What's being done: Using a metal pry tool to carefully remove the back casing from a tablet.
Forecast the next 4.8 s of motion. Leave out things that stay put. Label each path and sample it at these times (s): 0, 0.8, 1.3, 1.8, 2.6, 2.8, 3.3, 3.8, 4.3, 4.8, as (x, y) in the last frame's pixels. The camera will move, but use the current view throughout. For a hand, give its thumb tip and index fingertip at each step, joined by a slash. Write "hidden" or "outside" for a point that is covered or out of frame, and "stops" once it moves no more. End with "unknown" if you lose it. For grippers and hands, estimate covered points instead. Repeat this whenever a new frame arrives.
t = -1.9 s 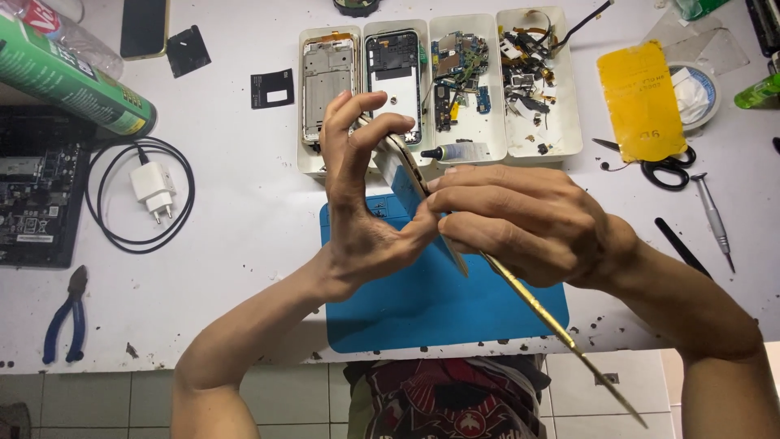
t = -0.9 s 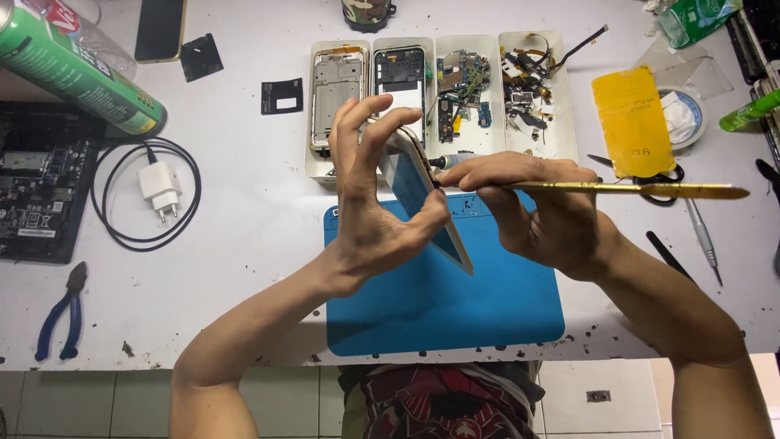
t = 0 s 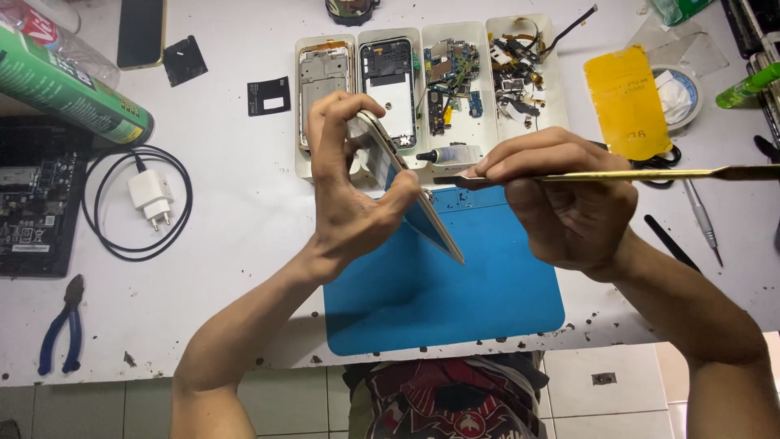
gold metal pry tool: (609, 176) (552, 243) (575, 166) (550, 248) (568, 171) (569, 157) (556, 220) (601, 180) (508, 226) (488, 242)
left hand: (402, 176)/(384, 119) (396, 172)/(377, 115) (401, 180)/(379, 123) (402, 176)/(375, 121) (406, 174)/(374, 113) (411, 177)/(379, 118) (412, 166)/(378, 107) (417, 166)/(381, 105) (414, 175)/(389, 106) (409, 172)/(386, 106)
right hand: (508, 184)/(497, 171) (466, 213)/(462, 207) (478, 187)/(471, 173) (462, 214)/(460, 207) (472, 184)/(464, 170) (476, 182)/(469, 167) (469, 206)/(461, 197) (495, 194)/(483, 177) (522, 249)/(501, 219) (506, 246)/(495, 235)

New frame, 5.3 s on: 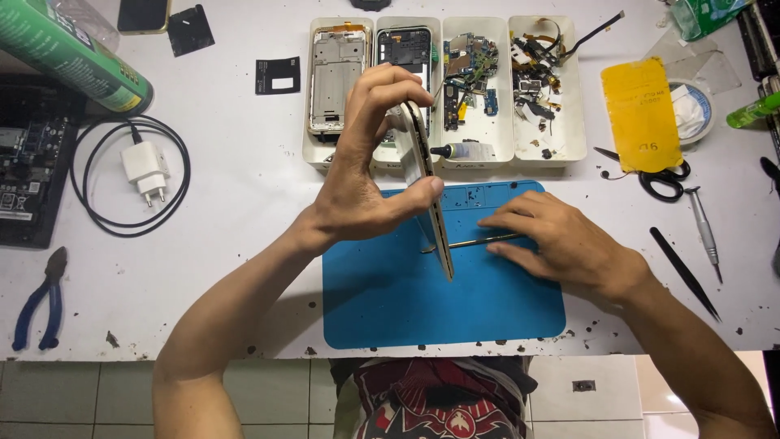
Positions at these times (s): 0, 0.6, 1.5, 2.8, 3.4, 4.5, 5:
gold tablet: (425, 189) (426, 189) (448, 172) (443, 173) (442, 178) (449, 173) (452, 171)
left hand: (434, 179)/(429, 104) (432, 191)/(436, 102) (439, 254)/(439, 160) (434, 294)/(434, 173) (429, 296)/(435, 174) (437, 292)/(439, 173) (437, 292)/(439, 174)
right hand: (493, 253)/(478, 225) (423, 280)/(431, 161) (426, 275)/(434, 151) (424, 283)/(433, 154) (425, 285)/(436, 156) (431, 279)/(437, 163) (430, 277)/(436, 159)

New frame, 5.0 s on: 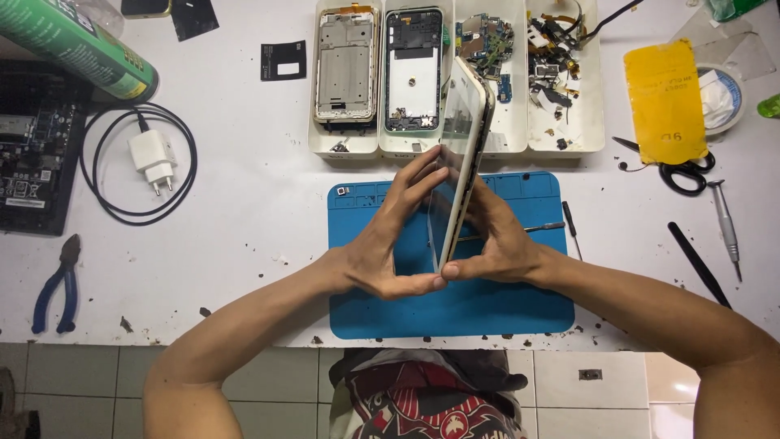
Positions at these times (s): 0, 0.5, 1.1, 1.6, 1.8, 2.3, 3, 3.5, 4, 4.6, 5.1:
gold tablet: (462, 165) (458, 164) (456, 166) (429, 169) (423, 168) (421, 180) (382, 194) (387, 197) (393, 201) (396, 205) (396, 208)
gold metal pry tool: (502, 233) (502, 233) (502, 233) (502, 233) (502, 233) (500, 231) (479, 318) (476, 308) (491, 277) (469, 209) (469, 200)
left hand: (443, 290)/(448, 169) (441, 289)/(448, 172) (437, 280)/(442, 158) (437, 254)/(415, 129) (431, 258)/(414, 132) (426, 283)/(414, 145) (382, 297)/(381, 176) (388, 293)/(386, 180) (394, 293)/(387, 179) (395, 300)/(397, 186) (396, 301)/(396, 187)
right hand: (437, 273)/(445, 150) (437, 272)/(444, 151) (438, 269)/(448, 152) (437, 267)/(433, 153) (483, 235)/(473, 208) (503, 229)/(501, 226) (453, 324)/(439, 283) (444, 322)/(436, 274) (466, 279)/(455, 253) (454, 200)/(446, 172) (449, 191)/(443, 171)

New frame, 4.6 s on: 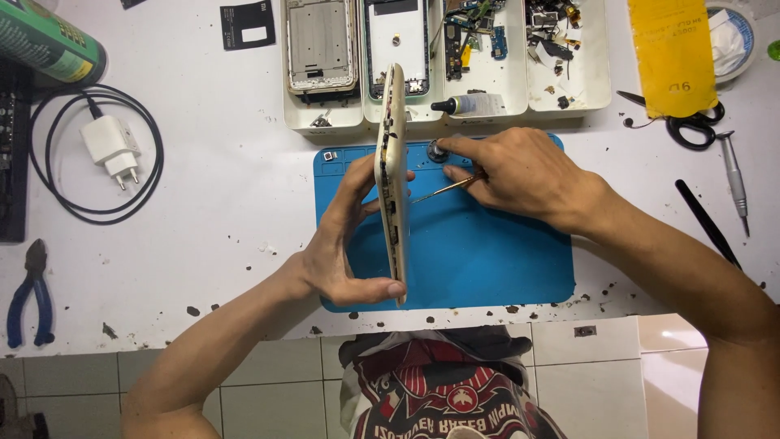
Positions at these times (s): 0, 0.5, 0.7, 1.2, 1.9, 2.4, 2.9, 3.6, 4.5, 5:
gold tablet: (392, 183) (393, 186) (394, 187) (394, 183) (396, 183) (441, 191) (439, 178) stops
gold metal pry tool: (469, 180) (469, 171) (469, 169) (596, 147) (623, 192) (631, 187) stops
left hand: (399, 288)/(392, 162) (400, 288)/(391, 163) (400, 288)/(391, 163) (399, 287)/(389, 163) (401, 287)/(395, 163) (434, 282)/(424, 149) (439, 263)/(430, 126) (432, 252)/(422, 123) (429, 257)/(419, 132) (425, 261)/(424, 137)
right hand: (452, 172)/(441, 142) (447, 162)/(439, 141) (450, 164)/(436, 144) (578, 155)/(569, 135) (613, 182)/(627, 160) (510, 219)/(540, 85) (444, 185)/(437, 62) (439, 185)/(437, 58) (440, 193)/(435, 58) (434, 197)/(442, 53)

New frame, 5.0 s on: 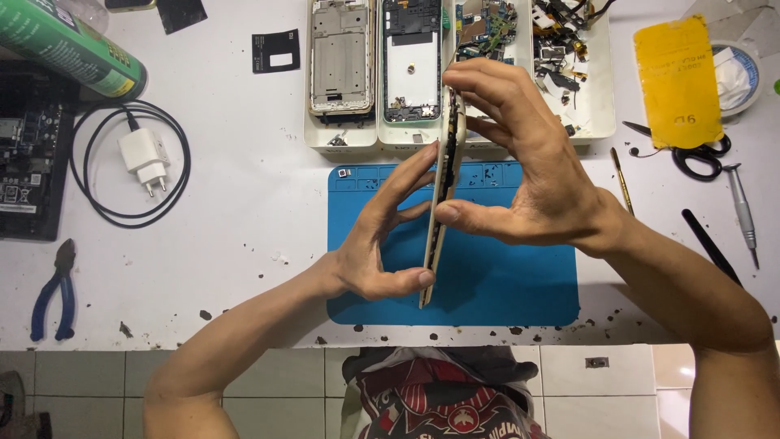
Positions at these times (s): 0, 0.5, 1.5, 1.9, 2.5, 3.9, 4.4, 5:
gold tablet: (444, 191) (443, 196) (445, 197) (446, 198) (445, 199) (423, 205) (421, 255) (454, 245)
left hand: (429, 274)/(432, 157) (431, 276)/(431, 154) (431, 278)/(430, 156) (432, 283)/(431, 159) (432, 281)/(431, 159) (379, 258)/(441, 189) (401, 310)/(428, 205) (401, 274)/(418, 222)
right hand: (440, 214)/(451, 83) (439, 222)/(453, 95) (442, 224)/(450, 101) (442, 228)/(453, 93) (440, 233)/(446, 101) (457, 256)/(489, 75) (492, 370)/(515, 213) (458, 351)/(501, 247)

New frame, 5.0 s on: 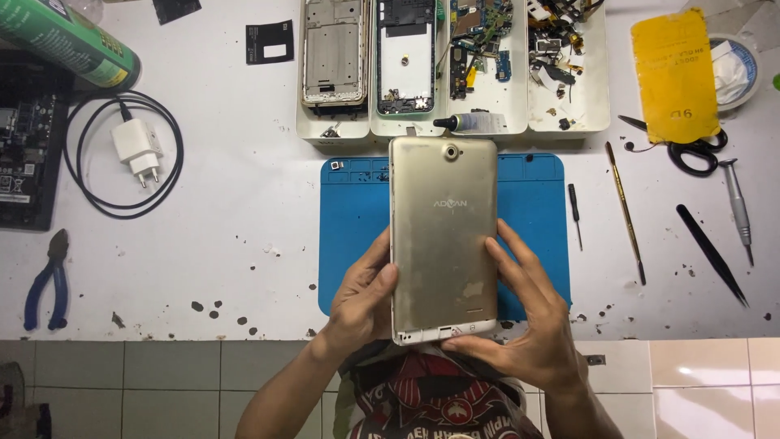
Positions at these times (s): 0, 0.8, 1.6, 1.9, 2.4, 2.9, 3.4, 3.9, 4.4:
gold tablet: (444, 239) (446, 255) (449, 264) (462, 252) (447, 236) (441, 230) stops
left hand: (390, 267)/(409, 215) (407, 277)/(395, 230) (424, 294)/(397, 241) (438, 318)/(413, 265) (446, 346)/(415, 276) (439, 344)/(419, 277) (436, 376)/(449, 301) (392, 291)/(419, 223) (391, 289)/(411, 216)
right hand: (447, 345)/(490, 241) (449, 352)/(499, 253) (466, 366)/(517, 251) (469, 367)/(512, 209) (474, 300)/(448, 187) (471, 287)/(436, 175) (470, 289)/(437, 182) (467, 290)/(435, 193) (488, 301)/(463, 181)

